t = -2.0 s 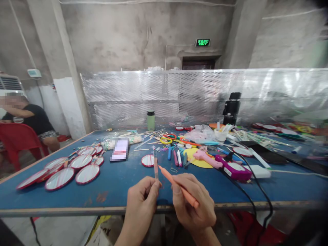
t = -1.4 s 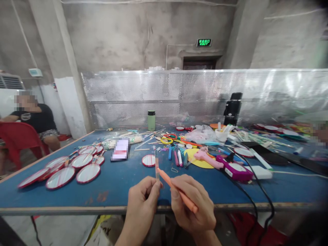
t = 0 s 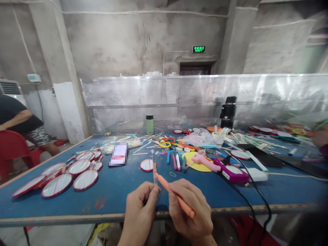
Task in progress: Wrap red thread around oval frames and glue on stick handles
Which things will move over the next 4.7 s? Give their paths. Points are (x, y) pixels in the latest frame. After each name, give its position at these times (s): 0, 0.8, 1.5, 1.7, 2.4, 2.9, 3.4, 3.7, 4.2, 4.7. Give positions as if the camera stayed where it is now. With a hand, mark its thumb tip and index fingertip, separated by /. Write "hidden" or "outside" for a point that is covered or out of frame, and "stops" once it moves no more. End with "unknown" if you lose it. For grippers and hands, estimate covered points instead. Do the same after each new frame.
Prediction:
thin flat craft stick: (155, 174) (155, 174) (155, 173) (155, 174) (155, 173) (155, 174) (155, 174) (156, 174) (155, 173) (156, 167)
left hand: (160, 186)/(159, 200) (160, 186)/(161, 197) (159, 185)/(161, 197) (159, 186)/(161, 199) (159, 186)/(160, 200) (159, 186)/(161, 199) (159, 186)/(161, 199) (160, 187)/(161, 200) (159, 187)/(161, 200) (161, 178)/(162, 190)
right hand: (176, 192)/(170, 188) (177, 191)/(173, 186) (177, 192)/(173, 186) (176, 194)/(171, 189) (175, 191)/(170, 186) (175, 191)/(172, 187) (176, 191)/(172, 186) (175, 192)/(170, 187) (175, 192)/(171, 186) (180, 192)/(177, 185)

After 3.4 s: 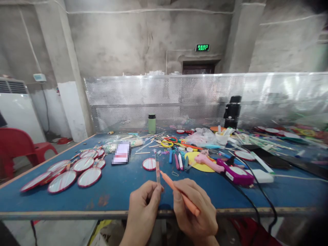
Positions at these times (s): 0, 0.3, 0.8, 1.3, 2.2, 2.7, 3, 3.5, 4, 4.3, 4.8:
thin flat craft stick: (158, 173) (159, 173) (158, 173) (158, 167) (159, 166) (160, 168) (159, 171) stops
orange marker pen: (179, 193) (178, 193) (177, 193) (182, 193) (191, 173) (187, 169) (186, 172) (185, 175) (183, 176) (182, 177) (185, 177)
left hand: (162, 186)/(163, 198) (163, 186)/(164, 199) (162, 186)/(164, 199) (163, 177)/(164, 189) (166, 175)/(168, 182) (166, 177)/(167, 183) (164, 179)/(165, 188) (168, 183)/(167, 190) (165, 182)/(166, 191) stops
right hand: (179, 190)/(175, 186) (178, 192)/(173, 186) (178, 191)/(174, 186) (183, 192)/(180, 185) (191, 171)/(186, 166) (190, 165)/(184, 166) (189, 166)/(183, 168) (188, 171)/(183, 172) (186, 172)/(181, 174) (183, 172)/(178, 174) (188, 172)/(183, 173)

